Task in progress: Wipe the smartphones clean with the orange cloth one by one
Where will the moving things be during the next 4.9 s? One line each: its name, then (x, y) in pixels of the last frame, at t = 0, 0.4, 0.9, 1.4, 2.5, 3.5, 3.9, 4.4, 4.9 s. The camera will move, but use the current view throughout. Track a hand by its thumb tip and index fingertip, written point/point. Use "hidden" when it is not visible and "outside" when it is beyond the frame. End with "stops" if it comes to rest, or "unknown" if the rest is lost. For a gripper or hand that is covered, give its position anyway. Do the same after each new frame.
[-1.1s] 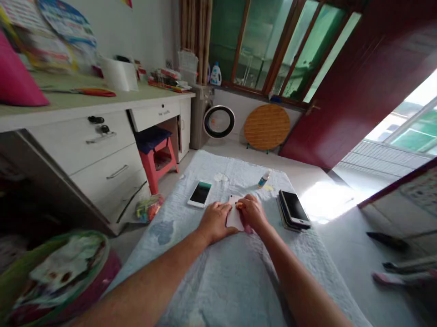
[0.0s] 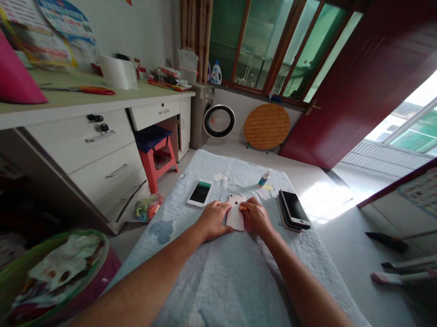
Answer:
orange cloth: (242, 208) (234, 195) hidden hidden hidden hidden hidden hidden hidden
left hand: (232, 231)/(233, 210) (233, 232)/(232, 212) (233, 231)/(231, 202) (233, 233)/(232, 205) (235, 229)/(235, 214) (233, 227)/(230, 207) (230, 224)/(230, 197) (227, 223)/(235, 207) (224, 218)/(237, 215)
right hand: (243, 209)/(239, 211) (236, 195)/(233, 197) (230, 207)/(226, 211) (228, 198)/(227, 198) (231, 194)/(230, 195) (230, 200)/(227, 202) (227, 217)/(224, 218) (229, 223)/(222, 224) (231, 232)/(230, 238)

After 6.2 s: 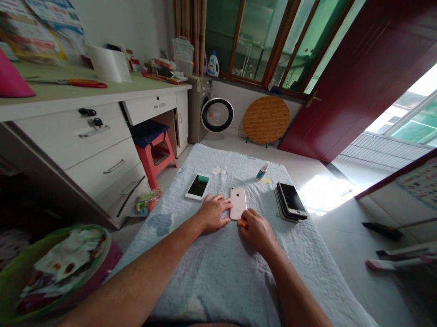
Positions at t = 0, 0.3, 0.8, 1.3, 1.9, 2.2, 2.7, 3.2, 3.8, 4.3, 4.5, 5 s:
orange cloth: (241, 223) (234, 222) (252, 218) (251, 217) (250, 218) (249, 208) (244, 188) (240, 218) (236, 188) (235, 211) (238, 221) (242, 202)
left hand: (229, 221)/(235, 208) (230, 220)/(235, 208) (232, 220)/(235, 208) (228, 219)/(235, 207) (234, 220)/(235, 205) (234, 220)/(235, 207) (234, 221)/(236, 206) (235, 219)/(235, 206) (236, 220)/(234, 197) (237, 220)/(234, 197) (235, 220)/(234, 203) (235, 220)/(235, 202)
right hand: (243, 223)/(242, 224) (235, 222)/(234, 222) (253, 219)/(253, 220) (251, 217)/(249, 219) (250, 219)/(248, 221) (249, 208)/(246, 210) (244, 188)/(243, 191) (240, 218)/(236, 221) (238, 189)/(235, 193) (236, 212)/(228, 212) (243, 221)/(232, 220) (243, 203)/(237, 200)

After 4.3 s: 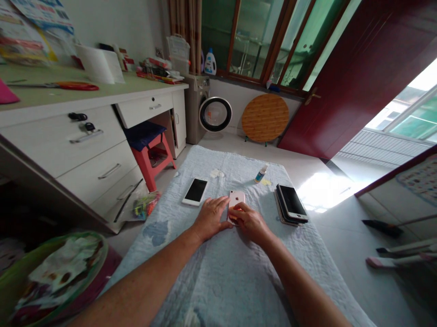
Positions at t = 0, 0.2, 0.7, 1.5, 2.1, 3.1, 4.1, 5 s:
orange cloth: (234, 216) (238, 226) (241, 207) (242, 221) (236, 196) (247, 217) (247, 213) (274, 219)
right hand: (235, 217)/(226, 218) (242, 226)/(230, 226) (241, 208)/(235, 204) (240, 219)/(232, 220) (235, 196)/(230, 198) (246, 214)/(239, 215) (248, 210)/(241, 215) (247, 209)/(241, 207)

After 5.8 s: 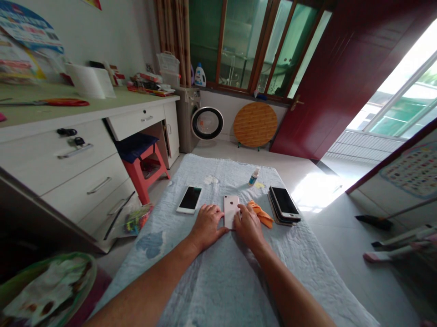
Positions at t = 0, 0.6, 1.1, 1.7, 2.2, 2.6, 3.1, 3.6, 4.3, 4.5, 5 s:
rose gold smartphone: (231, 212) (234, 205) (230, 207) (231, 212) (241, 205) (284, 195) (283, 198) (284, 198) (286, 201) stops
white smartphone: (190, 199) (190, 199) (190, 199) (190, 199) (190, 199) (190, 199) (190, 199) (192, 197) (193, 199) (195, 200) (220, 208)
orange cloth: (261, 213) (261, 213) (261, 213) (261, 213) (261, 213) (261, 213) (261, 213) (261, 213) (253, 210) (253, 210) (249, 210)
left hand: (231, 228)/(226, 218) (232, 233)/(233, 220) (225, 221)/(228, 214) (222, 220)/(227, 213) (219, 211)/(219, 204) (219, 212)/(219, 204) (211, 206)/(210, 198) (198, 203)/(190, 193) (198, 204)/(189, 194) (199, 203)/(190, 193) (221, 215)/(216, 200)
right hand: (238, 216)/(237, 207) (238, 214)/(237, 200) (232, 220)/(224, 211) (228, 221)/(233, 210) (241, 215)/(243, 199) (280, 198)/(289, 190) (280, 200)/(289, 194) (279, 198)/(288, 192) (249, 211)/(248, 208) (252, 212)/(249, 211) (245, 211)/(243, 211)

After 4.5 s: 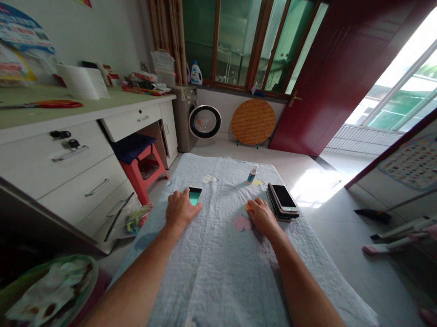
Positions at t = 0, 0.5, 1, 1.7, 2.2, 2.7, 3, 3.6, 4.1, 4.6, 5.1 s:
white smartphone: (193, 199) (218, 207) (221, 211) (229, 214) (229, 215) (230, 215) stops
orange cloth: (249, 207) (244, 207) (241, 210) (233, 209) (232, 220) (234, 217) (234, 206) (219, 199) (233, 199) (233, 216) (235, 209)
left hand: (197, 202)/(189, 192) (220, 214)/(214, 199) (227, 230)/(222, 202) (234, 233)/(229, 211) stops
right hand: (250, 209)/(247, 208) (244, 208)/(242, 209) (241, 210)/(239, 210) (236, 210)/(231, 211) (238, 224)/(232, 226) (240, 220)/(234, 219) (240, 208)/(236, 208) (224, 199)/(222, 201) (240, 201)/(236, 200) (240, 220)/(235, 219) (241, 211)/(238, 210)

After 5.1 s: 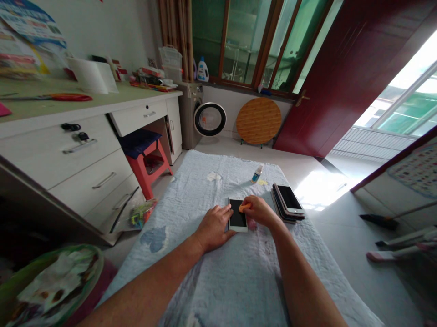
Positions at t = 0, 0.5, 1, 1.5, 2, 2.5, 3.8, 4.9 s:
orange cloth: (244, 208) (232, 198) (244, 200) (238, 210) (231, 199) (244, 202) (237, 211) (244, 199)
right hand: (245, 210)/(242, 209) (232, 199)/(228, 202) (245, 200)/(240, 201) (241, 211)/(235, 211) (232, 199)/(228, 202) (247, 202)/(243, 201) (240, 212)/(234, 212) (245, 198)/(241, 199)

